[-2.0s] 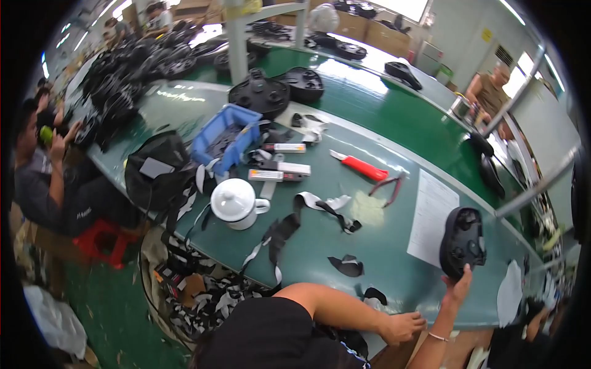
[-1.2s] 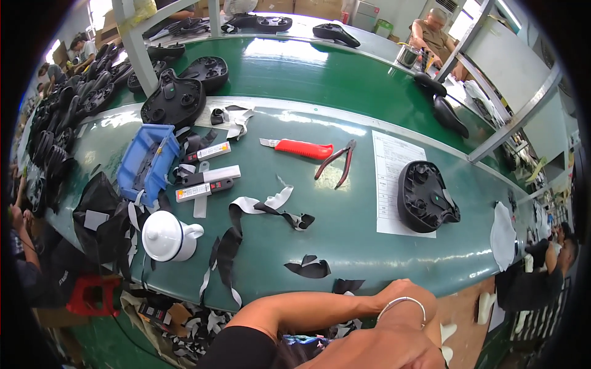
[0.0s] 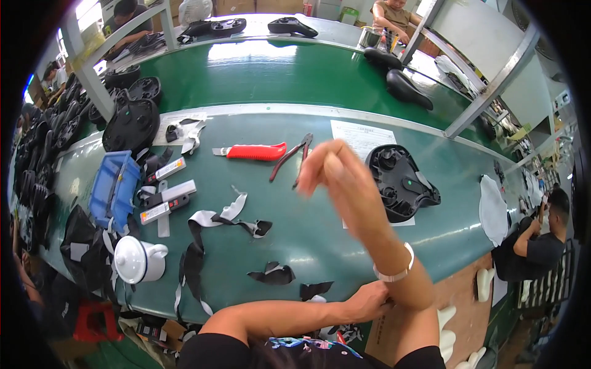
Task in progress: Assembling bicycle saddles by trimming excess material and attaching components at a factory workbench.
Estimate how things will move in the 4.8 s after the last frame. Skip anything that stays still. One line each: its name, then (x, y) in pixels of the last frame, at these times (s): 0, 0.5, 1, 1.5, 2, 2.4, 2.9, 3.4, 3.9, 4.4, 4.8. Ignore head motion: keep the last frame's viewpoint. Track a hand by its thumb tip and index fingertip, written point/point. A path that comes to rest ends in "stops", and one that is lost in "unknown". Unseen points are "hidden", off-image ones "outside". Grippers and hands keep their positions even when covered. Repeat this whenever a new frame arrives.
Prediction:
black bicycle saddle: (406, 89) (406, 89) (390, 61) (370, 110) (280, 285) (281, 277) (279, 282) (277, 299) (272, 302) (275, 306) (278, 309)
red utility knife: (252, 151) (252, 151) (252, 151) (252, 151) (252, 151) (242, 150) (312, 181) (338, 253) (352, 300) (346, 237) (323, 267)
black and white trimmed strip: hidden hidden hidden hidden hidden hidden hidden hidden hidden (314, 259) (291, 260)
left hand: (397, 304)/(398, 297) (401, 289)/(397, 282) (400, 256)/(401, 254) (365, 232)/(357, 222) (259, 269)/(250, 251) (255, 270)/(245, 255) (247, 278)/(240, 256) (264, 249)/(259, 235) (247, 275)/(238, 256) (256, 283)/(229, 260) (299, 272)/(292, 270)
right hand: (331, 157)/(309, 163) (384, 75)/(384, 82) (406, 92)/(406, 93) (381, 167)/(377, 154) (261, 161)/(258, 145) (264, 160)/(254, 143) (310, 194)/(305, 175) (349, 258)/(320, 254) (353, 312)/(350, 288) (330, 261)/(336, 224) (346, 277)/(324, 259)

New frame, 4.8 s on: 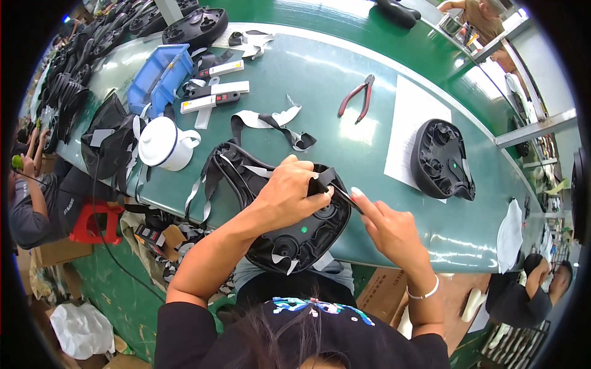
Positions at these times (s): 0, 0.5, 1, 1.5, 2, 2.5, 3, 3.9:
black bicycle saddle: (295, 226) (292, 206) (285, 210) (280, 191) (280, 191) (280, 191) (301, 246) (346, 19)
red utility knife: (351, 201) (349, 215) (344, 191) (343, 229) (352, 211) (355, 212) (360, 220) (352, 276)
black and white trimmed strip: (324, 180) (271, 144) (318, 167) (232, 121) (285, 128) (218, 139) (315, 221) (200, 153)
left hand: (329, 194)/(321, 192) (274, 120)/(269, 155) (308, 165)/(312, 155) (221, 104)/(266, 113) (297, 126)/(287, 124) (231, 134)/(230, 160) (320, 226)/(311, 221) (185, 132)/(204, 162)
right hand: (368, 219)/(356, 191) (355, 236)/(355, 203) (356, 212)/(351, 181) (348, 247)/(351, 216) (364, 227)/(361, 198) (372, 229)/(352, 205) (379, 237)/(364, 212) (353, 294)/(364, 268)

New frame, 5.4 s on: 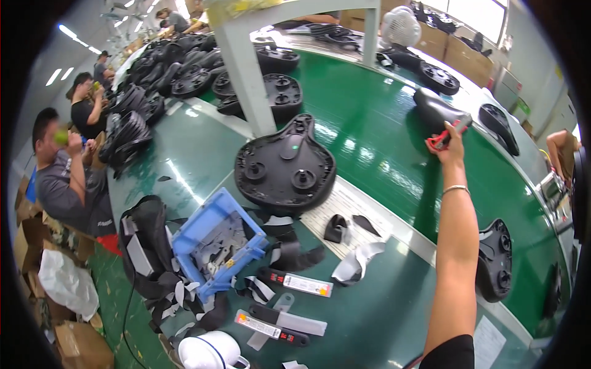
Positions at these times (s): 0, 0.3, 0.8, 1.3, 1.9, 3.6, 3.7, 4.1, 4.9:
black bicycle saddle: (439, 111) (442, 138) outside outside outside outside outside outside outside
red utility knife: (446, 136) (475, 156) outside outside outside outside outside outside outside
right hand: (445, 122)/(449, 126) (474, 143)/(475, 140) outside outside outside outside outside outside outside

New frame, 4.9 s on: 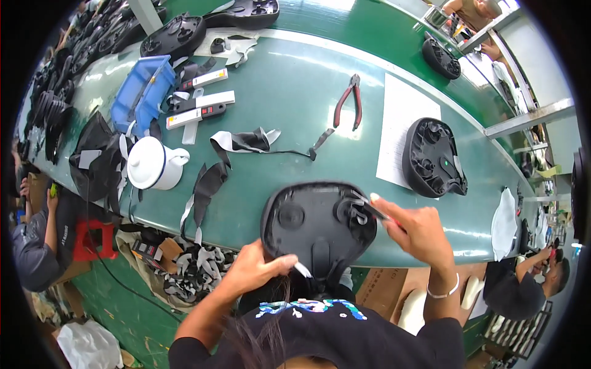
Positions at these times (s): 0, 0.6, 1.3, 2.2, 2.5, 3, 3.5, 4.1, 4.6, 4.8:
black bicycle saddle: (317, 229) (327, 208) (290, 118) (260, 11) stops
black bicycle saddle: (441, 58) (441, 58) (441, 58) (389, 36) (325, 154) (277, 213) (280, 227) (300, 219) (298, 227) (322, 235)
red utility knife: (380, 215) (361, 270) (425, 127) (418, 69) (346, 207) (359, 213) (343, 261) (381, 189) (350, 202) (352, 234)
black and white trimmed strip: hidden hidden hidden hidden hidden hidden hidden (344, 201) (318, 170) (270, 168)
left hand: (295, 259)/(284, 240) (333, 263)/(298, 217) (270, 128)/(279, 118) (323, 108)/(320, 105) (290, 114)/(311, 120) (277, 167)/(277, 159) (258, 183)/(258, 182) (284, 204)/(271, 177) (324, 175)/(320, 180) (262, 145)/(268, 167)
right hand: (391, 223)/(378, 194) (362, 273)/(371, 248) (408, 135)/(414, 130) (415, 63)/(410, 65) (340, 221)/(339, 201) (374, 226)/(370, 201) (343, 278)/(349, 249) (365, 204)/(379, 172) (364, 227)/(360, 199) (353, 252)/(358, 222)

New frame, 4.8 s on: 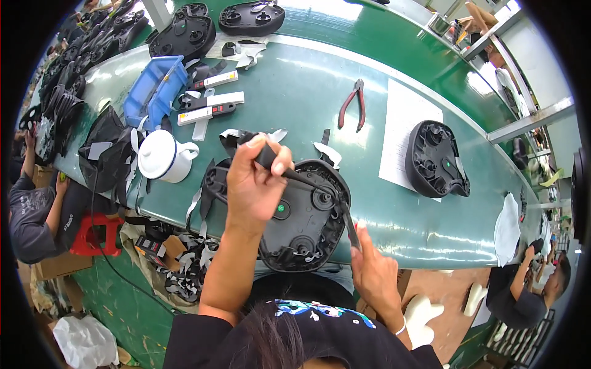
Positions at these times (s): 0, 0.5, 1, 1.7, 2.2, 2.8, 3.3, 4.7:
black bicycle saddle: (436, 160) (436, 160) (436, 160) (436, 160) (436, 160) (430, 155) (309, 215) (288, 243)
black bicycle saddle: (297, 218) (297, 218) (297, 218) (297, 218) (328, 98) (219, 22) stops
red utility knife: (353, 232) (347, 213) (386, 207) (380, 259) (436, 230) (428, 193) (375, 218) (361, 192)
black and white trimmed strip: (272, 161) (289, 118) (180, 203) (285, 119) (284, 145) (284, 168) hidden hidden
left hand: (265, 139)/(271, 160) (285, 110)/(286, 124) (122, 149)/(168, 202) (241, 82)/(256, 84) (290, 105)/(285, 106) (261, 188)/(264, 191) (299, 172)/(300, 170) (327, 203)/(324, 187)
right hand: (354, 251)/(358, 220) (362, 228)/(358, 200) (393, 220)/(373, 201) (374, 276)/(388, 249) (422, 227)/(432, 218) (419, 191)/(425, 184) (365, 234)/(369, 215) (355, 212)/(370, 175)

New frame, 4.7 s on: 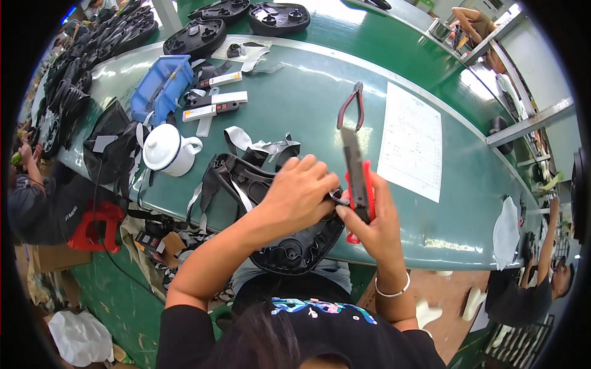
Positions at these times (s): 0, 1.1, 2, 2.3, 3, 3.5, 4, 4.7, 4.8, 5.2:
black bicycle saddle: (286, 235) (312, 211) (297, 226) (301, 236) (281, 217) (294, 219) (315, 18) stops
red utility knife: (358, 187) (359, 199) (365, 222) (357, 195) (358, 222) (389, 225) (402, 224) (460, 130) (463, 115) (461, 105)
black and white trimmed strip: (336, 196) (330, 157) (252, 155) (315, 179) (228, 147) (285, 141) (254, 154) hidden hidden hidden
left hand: (325, 198)/(322, 182) (321, 164)/(318, 155) (224, 138)/(237, 161) (315, 221)/(303, 213) (208, 145)/(223, 160) (300, 174)/(288, 160) (271, 200)/(271, 191) (360, 145)/(355, 143) (356, 145)/(351, 144) (356, 146)/(351, 147)
right hand: (352, 205)/(367, 171) (366, 222)/(365, 192) (379, 239)/(367, 211) (369, 207)/(350, 184) (377, 241)/(360, 211) (380, 234)/(392, 210) (400, 222)/(409, 210) (453, 122)/(457, 119) (455, 106)/(457, 106) (458, 96)/(462, 98)

